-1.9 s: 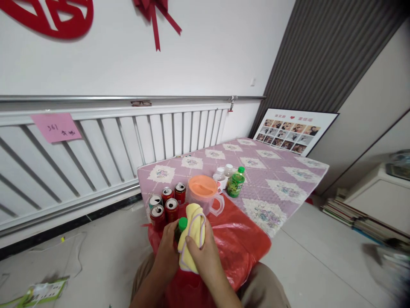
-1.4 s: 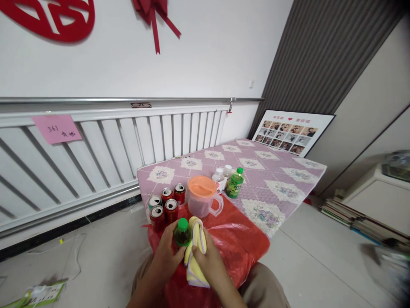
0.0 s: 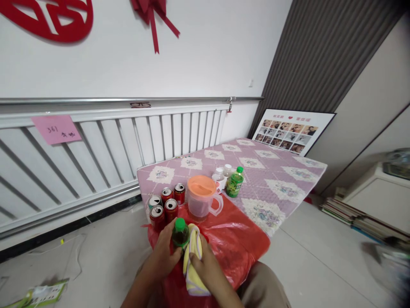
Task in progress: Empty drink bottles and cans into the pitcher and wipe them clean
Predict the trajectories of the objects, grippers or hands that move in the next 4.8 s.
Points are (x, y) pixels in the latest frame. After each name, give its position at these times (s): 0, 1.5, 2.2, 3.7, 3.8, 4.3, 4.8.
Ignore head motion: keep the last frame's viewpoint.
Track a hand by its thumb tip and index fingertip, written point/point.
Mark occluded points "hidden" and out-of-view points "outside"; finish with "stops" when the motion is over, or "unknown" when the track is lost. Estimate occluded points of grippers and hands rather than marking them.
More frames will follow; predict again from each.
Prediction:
yellow cloth: (194, 259) (190, 242) (192, 244) (192, 254) (192, 254) (187, 243) (177, 257)
left hand: (177, 247)/(177, 221) (181, 238)/(176, 215) (180, 240)/(174, 219) (178, 246)/(174, 219) (178, 246)/(175, 220) (182, 243)/(175, 219) unknown
right hand: (194, 253)/(196, 230) (192, 243)/(197, 218) (194, 243)/(199, 221) (194, 250)/(197, 228) (194, 251)/(196, 228) (190, 245)/(194, 220) (187, 281)/(175, 255)

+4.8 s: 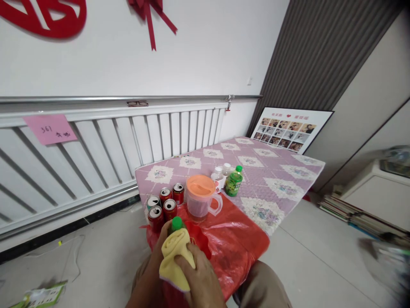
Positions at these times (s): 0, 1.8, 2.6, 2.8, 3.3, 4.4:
yellow cloth: (176, 258) (191, 247) (190, 248) (191, 259) (186, 244) (189, 251)
right hand: (186, 282)/(174, 257) (193, 246)/(197, 225) (192, 248)/(196, 226) (192, 253)/(196, 233) (189, 245)/(195, 221) (192, 247)/(195, 228)

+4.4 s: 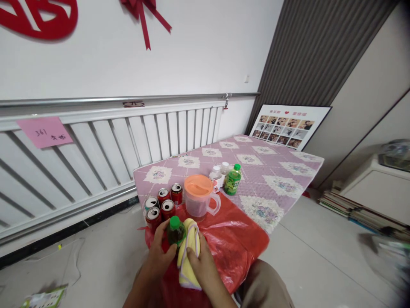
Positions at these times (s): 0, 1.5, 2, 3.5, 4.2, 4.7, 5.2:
green tea bottle with green cap: (175, 234) (177, 233) (178, 236) (179, 237) (230, 245) (249, 252) (255, 256)
yellow cloth: (188, 252) (192, 261) (226, 248) (222, 248) (250, 288) stops
left hand: (174, 242)/(169, 219) (179, 238)/(171, 219) (180, 237)/(171, 220) (185, 239)/(171, 224) (234, 262)/(226, 229) (258, 264)/(247, 228) (265, 268)/(251, 230)
right hand: (190, 248)/(194, 228) (192, 255)/(196, 232) (228, 250)/(224, 228) (222, 260)/(221, 236) (243, 255)/(239, 228) (268, 270)/(253, 232) (270, 272)/(260, 240)

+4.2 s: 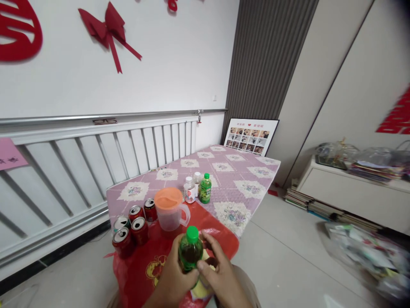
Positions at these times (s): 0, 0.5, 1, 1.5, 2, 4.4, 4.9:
green tea bottle with green cap: (191, 252) (205, 254) (212, 257) (226, 254) (244, 236) (199, 196) (200, 196)
yellow cloth: (202, 287) (202, 287) (202, 287) (202, 287) (192, 252) hidden hidden
left hand: (194, 268)/(189, 236) (211, 264)/(205, 231) (216, 266)/(209, 233) (228, 270)/(217, 231) (214, 258)/(211, 240) unknown
right hand: (199, 259)/(200, 233) (213, 267)/(208, 235) (220, 269)/(216, 241) (221, 273)/(223, 251) (234, 246)/(240, 237) (199, 207)/(203, 200) (199, 207)/(203, 201)

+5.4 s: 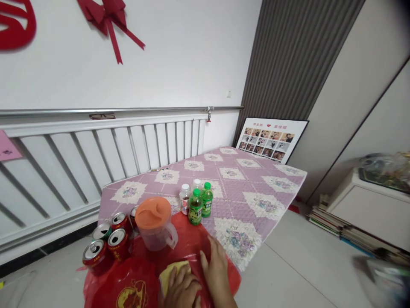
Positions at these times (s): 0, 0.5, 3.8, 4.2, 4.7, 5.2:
yellow cloth: hidden (174, 298) (193, 276) (192, 281) stops
red scalloped dish with gold heart: (130, 290) (130, 290) (130, 290) (134, 296) stops
right hand: (204, 250)/(207, 236) (206, 274)/(214, 256) (177, 281)/(183, 259) (176, 282)/(182, 260) stops

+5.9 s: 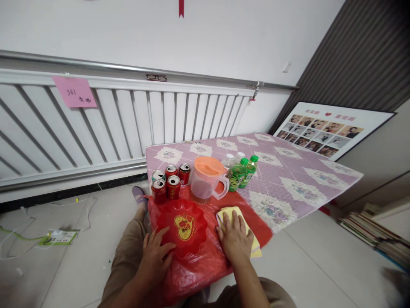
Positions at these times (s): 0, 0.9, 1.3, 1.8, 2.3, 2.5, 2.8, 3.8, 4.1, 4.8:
red scalloped dish with gold heart: (184, 228) (187, 230) (192, 231) stops
left hand: (167, 252)/(176, 247) (166, 249)/(176, 249) (164, 240)/(176, 244) (162, 232)/(171, 237) (176, 249)/(182, 236) (185, 258)/(194, 249) (182, 256)/(191, 257) (172, 242)/(180, 250) (172, 244)/(172, 221) (177, 251)/(172, 218)
right hand: (220, 226)/(226, 214) (221, 225)/(226, 214) (222, 226)/(226, 214) (221, 226)/(226, 214) (221, 226)/(226, 214) (221, 226)/(226, 214) (221, 226)/(226, 214) (223, 227)/(226, 214) (222, 227)/(226, 214) (216, 229)/(217, 216)

